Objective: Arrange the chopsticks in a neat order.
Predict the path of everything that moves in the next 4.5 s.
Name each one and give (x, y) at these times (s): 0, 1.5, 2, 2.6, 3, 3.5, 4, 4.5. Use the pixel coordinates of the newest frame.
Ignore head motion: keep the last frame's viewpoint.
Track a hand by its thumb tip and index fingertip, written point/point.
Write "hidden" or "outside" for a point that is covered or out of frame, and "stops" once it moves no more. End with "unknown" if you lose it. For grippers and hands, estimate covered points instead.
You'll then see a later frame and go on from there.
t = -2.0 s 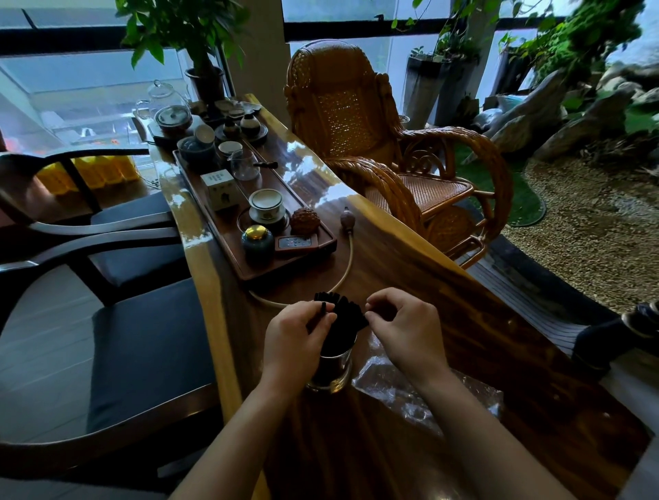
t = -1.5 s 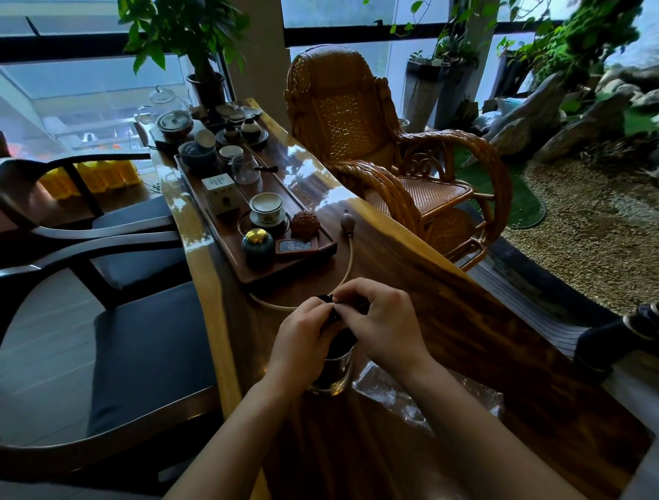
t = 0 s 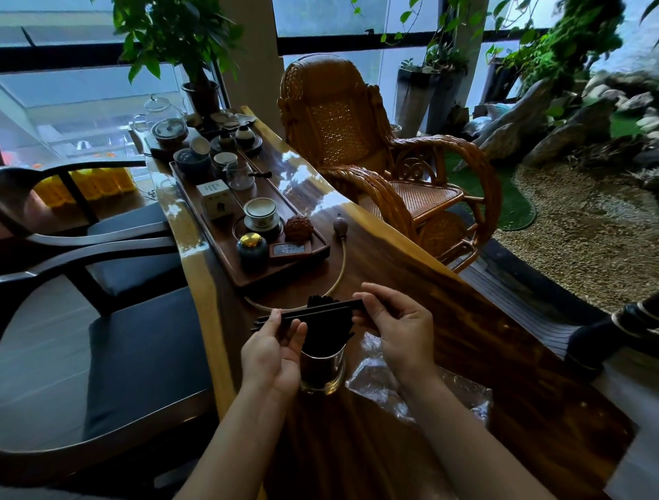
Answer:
left hand: (283, 312)/(290, 312) (306, 335)/(289, 306) (307, 327)/(299, 292) (323, 323)/(311, 294) (320, 320)/(318, 298) (319, 316)/(320, 299) (316, 322)/(316, 302) (314, 337)/(292, 307)
right hand: (364, 299)/(364, 287) (357, 327)/(370, 309) (330, 332)/(334, 321) (328, 353)/(330, 319) (325, 327)/(329, 314) (316, 317)/(317, 304) (315, 318)/(319, 301) (330, 332)/(353, 301)

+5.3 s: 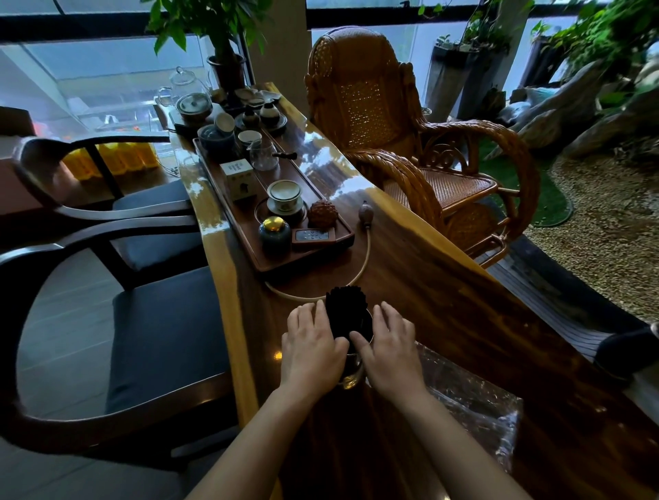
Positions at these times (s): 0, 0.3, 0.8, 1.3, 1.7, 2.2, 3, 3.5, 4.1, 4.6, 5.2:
left hand: (339, 331)/(319, 296) (335, 328)/(318, 294) (341, 323)/(335, 280) (328, 336)/(315, 288) (331, 335)/(318, 292) (333, 332)/(318, 292) (338, 344)/(322, 298) (336, 357)/(314, 312) (327, 333)/(310, 295) (327, 337)/(309, 299) (328, 340)/(309, 299)
right hand: (353, 330)/(377, 303) (342, 323)/(367, 292) (338, 320)/(358, 275) (357, 331)/(392, 291) (340, 325)/(368, 291) (341, 327)/(374, 289) (363, 333)/(385, 300) (376, 320)/(384, 314) (354, 305)/(357, 299) (351, 321)/(363, 303) (347, 326)/(375, 296)

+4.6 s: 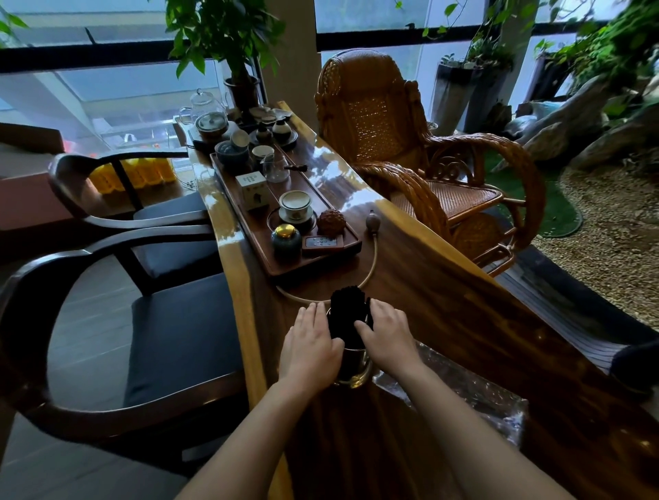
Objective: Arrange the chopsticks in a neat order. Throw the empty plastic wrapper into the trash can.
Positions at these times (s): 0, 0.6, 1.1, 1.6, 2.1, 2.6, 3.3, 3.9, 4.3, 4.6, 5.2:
clear plastic wrapper: (458, 388) (458, 388) (458, 388) (443, 400) (457, 442) (474, 440) outside outside outside outside outside
left hand: (335, 334)/(318, 299) (336, 336)/(319, 298) (380, 408)/(373, 389) (420, 412)/(393, 404) (413, 416)/(425, 417) (424, 440)/(429, 410) (440, 485)/(411, 422) outside outside outside outside
right hand: (358, 319)/(369, 304) (354, 324)/(381, 297) (434, 356)/(441, 336) (451, 404)/(459, 380) (464, 423)/(470, 405) (499, 431)/(494, 416) (505, 471)/(497, 427) (399, 497)/(403, 475) outside/(288, 476) (255, 491)/(258, 439) (258, 448)/(262, 416)

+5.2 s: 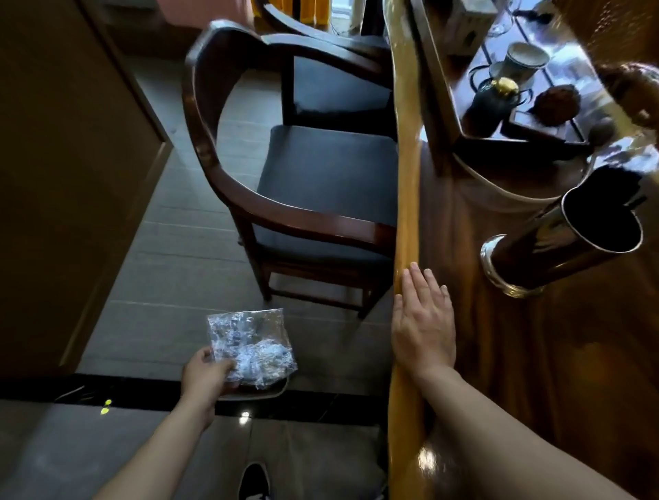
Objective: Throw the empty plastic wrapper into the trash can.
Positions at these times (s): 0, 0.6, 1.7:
left hand: (231, 367)/(216, 352) (236, 366)/(227, 364) (253, 350)/(234, 334)

